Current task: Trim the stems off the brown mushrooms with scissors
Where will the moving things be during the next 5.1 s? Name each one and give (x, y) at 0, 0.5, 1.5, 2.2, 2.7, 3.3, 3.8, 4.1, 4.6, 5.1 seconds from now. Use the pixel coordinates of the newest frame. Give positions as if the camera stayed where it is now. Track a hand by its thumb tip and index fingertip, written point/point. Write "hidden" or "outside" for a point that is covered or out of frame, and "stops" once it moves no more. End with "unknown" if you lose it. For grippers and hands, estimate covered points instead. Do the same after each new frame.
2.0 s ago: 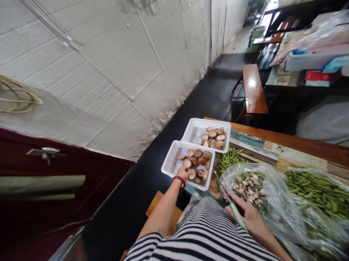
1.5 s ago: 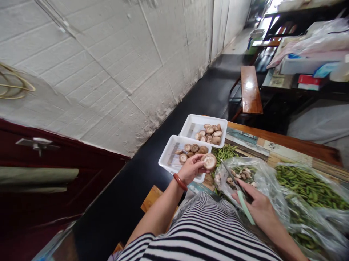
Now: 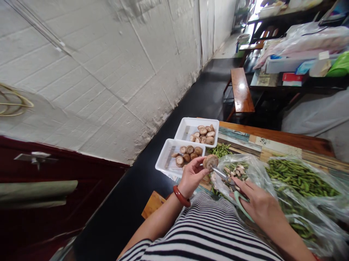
scissors with mint green handles: (233, 186) (250, 193) (241, 193) (230, 192) (230, 196) (237, 197) (238, 190) (238, 194) (234, 190) (227, 190)
brown mushroom: (211, 163) (209, 162) (193, 139) (189, 135) stops
brown mushroom: hidden hidden hidden (194, 167) (193, 166) (207, 164) (211, 168) (201, 160) hidden hidden
left hand: (213, 170)/(209, 158) (209, 165)/(206, 158) (202, 143)/(197, 140) (200, 167)/(198, 165) (198, 165)/(198, 161) (202, 168)/(206, 157) (207, 171)/(208, 160) (202, 159)/(202, 157) (190, 152)/(190, 153) (190, 164)/(189, 161)
right hand: (235, 193)/(230, 179) (244, 200)/(236, 188) (237, 195)/(233, 191) (225, 194)/(223, 189) (226, 196)/(223, 192) (234, 199)/(232, 185) (239, 198)/(235, 180) (235, 199)/(233, 183) (232, 197)/(229, 185) (227, 193)/(224, 181)

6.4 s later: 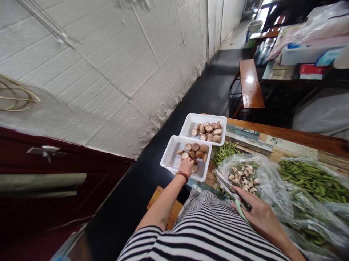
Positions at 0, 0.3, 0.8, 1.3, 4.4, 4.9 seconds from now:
brown mushroom: (195, 168) (195, 167) (201, 168) (211, 164) hidden hidden
left hand: (194, 167)/(194, 164) (200, 170)/(198, 166) (204, 165)/(203, 163) (212, 169)/(212, 158) (186, 159)/(184, 158) (190, 153)/(188, 154)
right hand: (235, 202)/(231, 188) (234, 201)/(230, 187) (233, 199)/(231, 186) (238, 195)/(237, 182) unknown

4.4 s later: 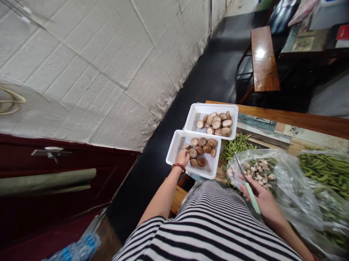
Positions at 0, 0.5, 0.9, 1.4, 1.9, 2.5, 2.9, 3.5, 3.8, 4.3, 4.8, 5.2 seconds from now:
scissors with mint green handles: hidden hidden hidden (248, 180) (249, 189) (254, 188) (245, 181) (246, 181) (252, 184) (257, 184) (253, 188) (250, 183)
brown mushroom: (193, 153) (195, 151) (208, 150) (220, 155) (227, 168) (206, 133) hidden hidden hidden hidden hidden hidden
brown mushroom: hidden hidden hidden hidden hidden hidden (196, 141) (207, 144) (219, 150) (221, 157) hidden hidden
left hand: (192, 154)/(190, 153) (196, 149)/(194, 150) (207, 152)/(205, 149) (218, 161)/(215, 152) (226, 173)/(221, 163) (207, 134)/(206, 134) (200, 137)/(198, 137) (207, 142)/(205, 142) (220, 153)/(216, 146) (223, 159)/(219, 153) (207, 135)/(207, 135) (213, 137)/(212, 137)

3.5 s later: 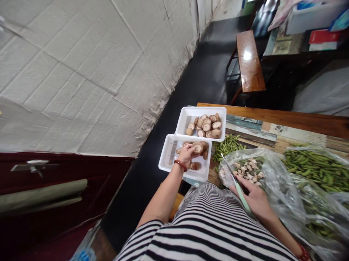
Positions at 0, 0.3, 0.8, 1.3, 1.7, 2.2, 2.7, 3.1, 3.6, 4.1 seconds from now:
scissors with mint green handles: (236, 183) (241, 186) (245, 186) (242, 190) (238, 185) (238, 186) (243, 190) (242, 193) (236, 184) (231, 180)
brown mushroom: (197, 148) (208, 154) (210, 162) hidden hidden hidden hidden hidden hidden hidden
brown mushroom: hidden hidden hidden hidden (203, 147) (205, 151) (209, 156) (210, 156) hidden hidden
left hand: (198, 146)/(196, 146) (208, 157)/(206, 151) (211, 163)/(208, 157) (197, 139)/(197, 139) (204, 141)/(203, 140) unknown
right hand: (232, 186)/(232, 176) (237, 190)/(236, 178) (243, 194)/(242, 178) (239, 196)/(238, 181) (236, 190)/(235, 177) (236, 192)/(233, 179) (240, 195)/(238, 181) (241, 197)/(238, 184) (233, 188)/(232, 176) (228, 183)/(228, 173)

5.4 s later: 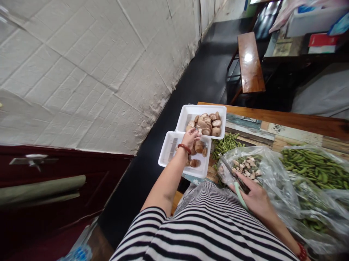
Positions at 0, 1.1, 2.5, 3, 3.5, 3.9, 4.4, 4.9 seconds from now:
scissors with mint green handles: (236, 180) (237, 182) (244, 186) (249, 182) (255, 185) (254, 184) (253, 181) (279, 193)
brown mushroom: hidden (205, 155) (219, 172) (223, 176) (227, 177) (228, 178) (229, 182) (227, 175)
left hand: (202, 133)/(199, 131) (207, 159)/(204, 151) (219, 179)/(219, 163) (224, 182)/(224, 168) (226, 180)/(227, 168) (227, 182)/(228, 170) (228, 182)/(230, 173) (225, 179)/(227, 166)
right hand: (233, 185)/(231, 173) (235, 188)/(233, 176) (255, 194)/(245, 178) (263, 189)/(247, 176) (259, 192)/(252, 179) (268, 189)/(254, 176) (271, 185)/(253, 176) (269, 193)/(268, 181)

